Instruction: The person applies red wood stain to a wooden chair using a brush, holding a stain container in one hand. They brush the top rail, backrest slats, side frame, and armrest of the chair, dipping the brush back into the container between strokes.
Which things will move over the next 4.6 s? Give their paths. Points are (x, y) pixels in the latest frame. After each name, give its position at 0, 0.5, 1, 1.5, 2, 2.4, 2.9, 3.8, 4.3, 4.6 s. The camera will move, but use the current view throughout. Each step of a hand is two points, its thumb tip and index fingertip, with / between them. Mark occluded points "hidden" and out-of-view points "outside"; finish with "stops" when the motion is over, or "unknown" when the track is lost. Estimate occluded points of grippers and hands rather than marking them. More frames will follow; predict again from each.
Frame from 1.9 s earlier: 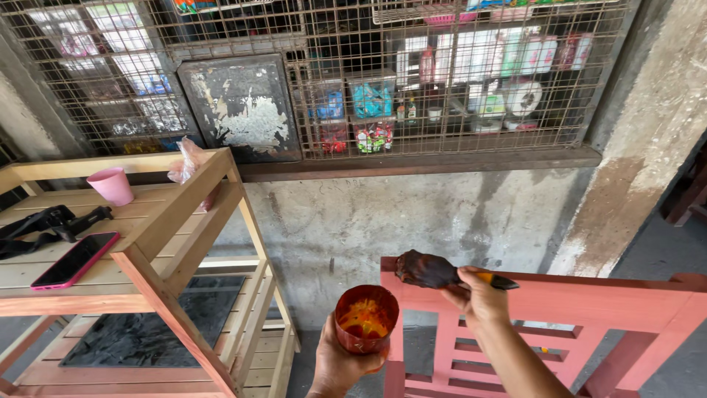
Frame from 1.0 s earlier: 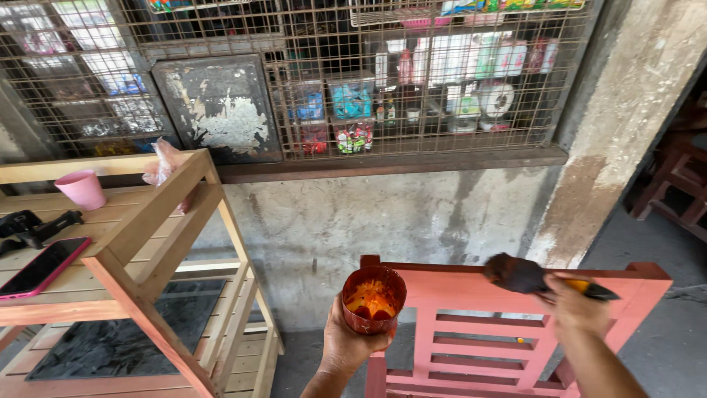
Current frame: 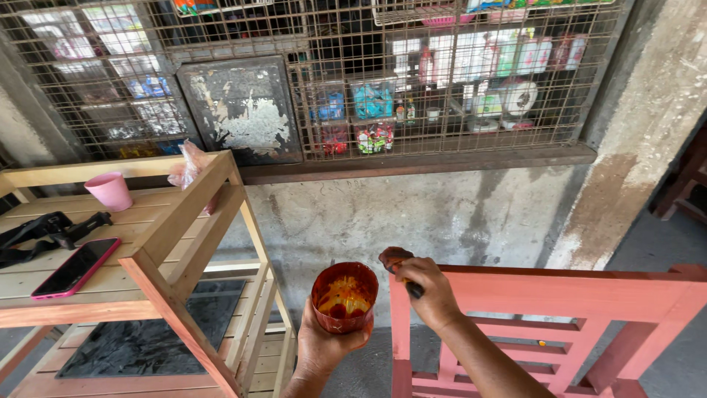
red stain container: (344, 297) (428, 278) (522, 277) (566, 275) (521, 281) (421, 296) (346, 305) (460, 319) (391, 331) (350, 337)
paintbrush with yellow and black handle: (401, 272) (563, 295) outside outside outside (532, 309) (413, 316) outside (540, 325) (441, 324)
left hand: (366, 331)/(336, 289) (452, 312)/(418, 267) (553, 314)/(509, 266) (601, 315)/(549, 265) (555, 315)/(504, 269) (450, 323)/(410, 284) (378, 327)/(341, 295) (494, 341)/(452, 311) (423, 350)/(382, 321) (383, 355)/(339, 327)
right hand: (406, 282)/(400, 279) (566, 311)/(556, 301) outside outside/(706, 294) (697, 316)/outside (517, 316)/(528, 312) (407, 330)/(410, 325) outside (521, 332)/(531, 331) (425, 333)/(433, 332)

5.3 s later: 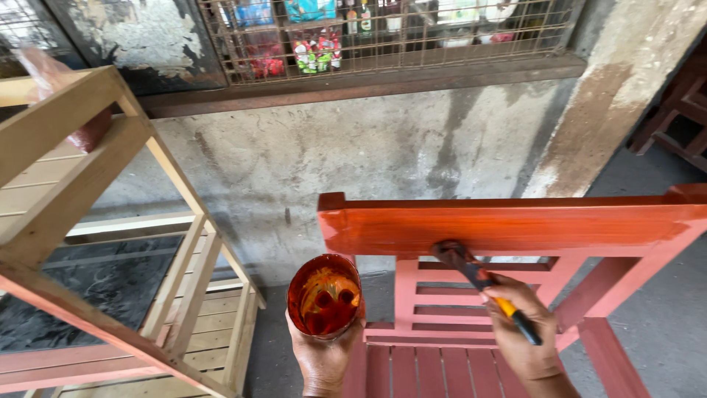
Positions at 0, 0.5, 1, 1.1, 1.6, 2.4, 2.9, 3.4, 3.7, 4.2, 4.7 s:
red stain container: (325, 298) (392, 296) (380, 300) (381, 302) (384, 305) (281, 318) (289, 307) (289, 320) (288, 330) (291, 330) (295, 332)
paintbrush with yellow and black handle: (484, 284) (684, 298) (527, 299) (515, 300) (673, 295) (377, 286) (381, 242) (368, 306) (359, 319) (376, 324) (366, 303)
left hand: (362, 318)/(310, 289) (430, 317)/(383, 281) (419, 318)/(366, 289) (421, 319)/(370, 289) (404, 318)/(373, 286) (321, 331)/(270, 302) (326, 327)/(277, 297) (323, 340)/(271, 310) (318, 351)/(270, 316) (322, 353)/(274, 316) (264, 340)/(288, 325)
right hand: (489, 304)/(490, 292) (674, 307)/(682, 309) (522, 315)/(522, 308) (519, 319)/(520, 311) (662, 303)/(669, 307) (377, 305)/(372, 293) (387, 260)/(384, 256) (376, 309)/(371, 314) (366, 324)/(362, 324) (385, 331)/(379, 329) (372, 306)/(366, 310)

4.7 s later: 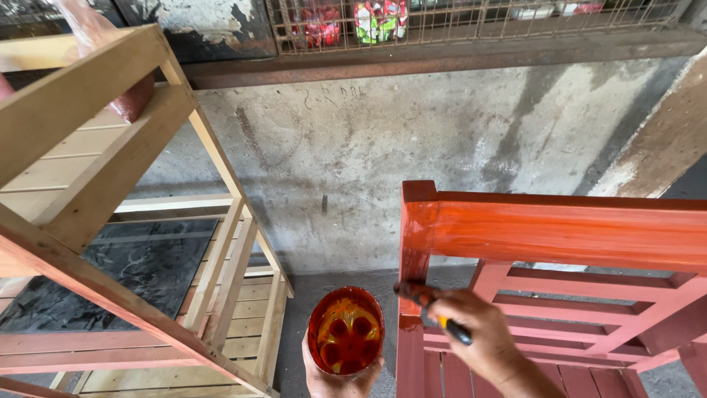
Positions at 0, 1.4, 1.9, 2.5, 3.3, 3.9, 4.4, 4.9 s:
red stain container: (345, 332) (362, 330) (358, 342) (360, 341) (383, 325) (452, 322) (409, 329) (348, 343)
paintbrush with yellow and black handle: (432, 307) (451, 297) (432, 332) (428, 332) (513, 263) outside outside (427, 296)
left hand: (313, 340)/(334, 323) (401, 359)/(345, 314) (397, 370)/(339, 325) (395, 369)/(338, 324) (359, 329)/(372, 307) (493, 339)/(430, 295) (377, 324)/(401, 306) (317, 338)/(340, 316)
right hand: (439, 310)/(433, 315) (460, 312)/(461, 310) (442, 346)/(438, 341) (441, 340)/(434, 340) (506, 281)/(524, 275) outside (674, 303)/(696, 312) (422, 318)/(427, 315)

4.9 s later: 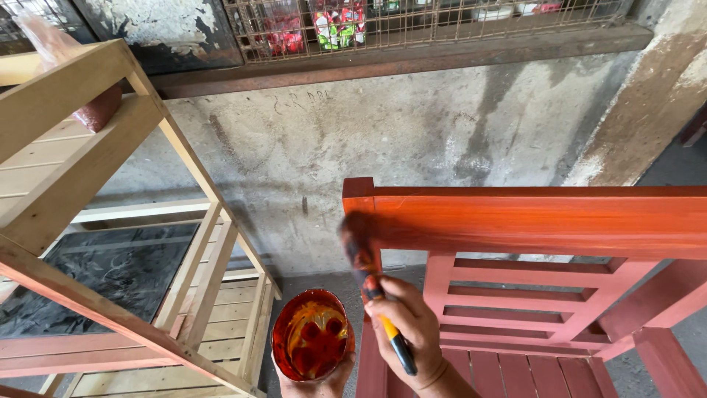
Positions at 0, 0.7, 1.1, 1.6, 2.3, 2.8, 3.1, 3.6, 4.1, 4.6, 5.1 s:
red stain container: (310, 336) (392, 322) (383, 328) (330, 342) (383, 325) (419, 322) (413, 324) (420, 322) (422, 325) (428, 329) (383, 329)
paintbrush with yellow and black handle: (373, 287) outside outside (431, 297) (653, 306) outside outside outside outside outside outside
left hand: (279, 332)/(305, 312) (359, 318)/(385, 299) (350, 324)/(376, 308) (288, 335)/(316, 315) (352, 321)/(377, 303) (391, 318)/(413, 304) (389, 320)/(411, 305) (394, 320)/(416, 305) (396, 322)/(417, 308) (392, 320)/(427, 308) (356, 315)/(376, 300)
right hand: (370, 309)/(372, 305) outside (706, 315)/outside (417, 314)/(420, 309) (646, 315)/(660, 314) outside outside outside outside outside (686, 283)/outside

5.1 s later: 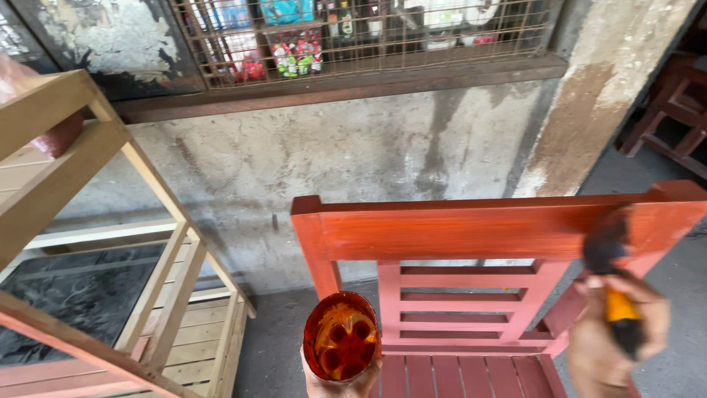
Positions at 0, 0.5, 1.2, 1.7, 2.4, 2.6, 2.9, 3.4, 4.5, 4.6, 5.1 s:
red stain container: (341, 337) (280, 345) (348, 343) (389, 370) (394, 369) (383, 373) (374, 373) (371, 363) (368, 358) (374, 356) (365, 359)
paintbrush with yellow and black handle: (612, 279) (343, 280) (433, 323) (397, 393) (477, 325) (482, 324) (454, 300) (468, 292) (530, 304) (535, 307) (524, 300)
left hand: (315, 324)/(336, 310) (244, 344)/(274, 324) (315, 341)/(338, 320) (412, 394)/(355, 338) (417, 397)/(377, 343) (352, 364)/(368, 348) (390, 397)/(357, 346) (387, 397)/(354, 337) (390, 390)/(356, 331) (394, 393)/(362, 329) (386, 396)/(352, 331)
right hand: (595, 279)/(614, 282) (333, 297)/(336, 292) (434, 337)/(434, 334) outside (494, 327)/(493, 321) (498, 320)/(497, 322) (464, 296)/(466, 297) (472, 291)/(476, 288) (532, 326)/(516, 315) (533, 332)/(518, 317) (524, 296)/(531, 291)

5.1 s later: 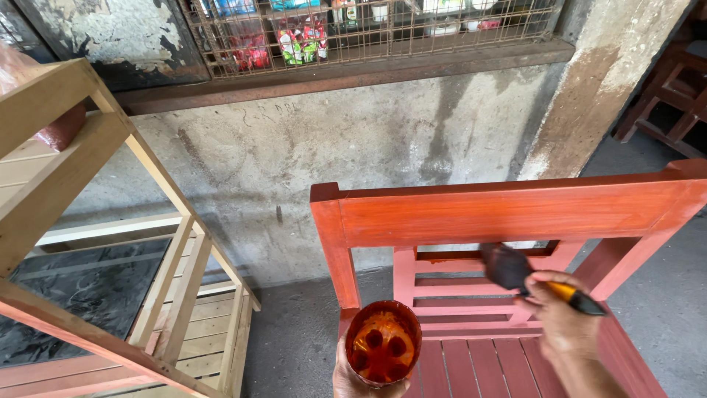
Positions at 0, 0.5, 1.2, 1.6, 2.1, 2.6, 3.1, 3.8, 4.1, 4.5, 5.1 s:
red stain container: (382, 344) (374, 349) (374, 348) (370, 347) (391, 329) (394, 331) (392, 340) (382, 343) (382, 341) (379, 342) (386, 337)
paintbrush with yellow and black handle: (536, 282) (472, 307) (457, 303) (501, 304) (448, 311) (524, 303) (523, 303) (457, 311) (485, 363) (454, 327) (465, 327)
left hand: (404, 379)/(368, 318) (395, 383)/(360, 321) (379, 361)/(358, 330) (394, 381)/(359, 322) (416, 364)/(370, 309) (419, 369)/(370, 309) (417, 379)/(369, 316) (408, 382)/(363, 323) (407, 378)/(364, 318) (404, 377)/(362, 319) (411, 375)/(371, 319)
right hand: (536, 277)/(542, 273) (494, 307)/(493, 307) (452, 302)/(454, 299) (498, 299)/(502, 297) (453, 328)/(439, 323) (525, 324)/(510, 315) (527, 333)/(514, 317) (464, 310)/(465, 309) (497, 359)/(496, 357) (453, 325)/(457, 323) (461, 324)/(463, 320)

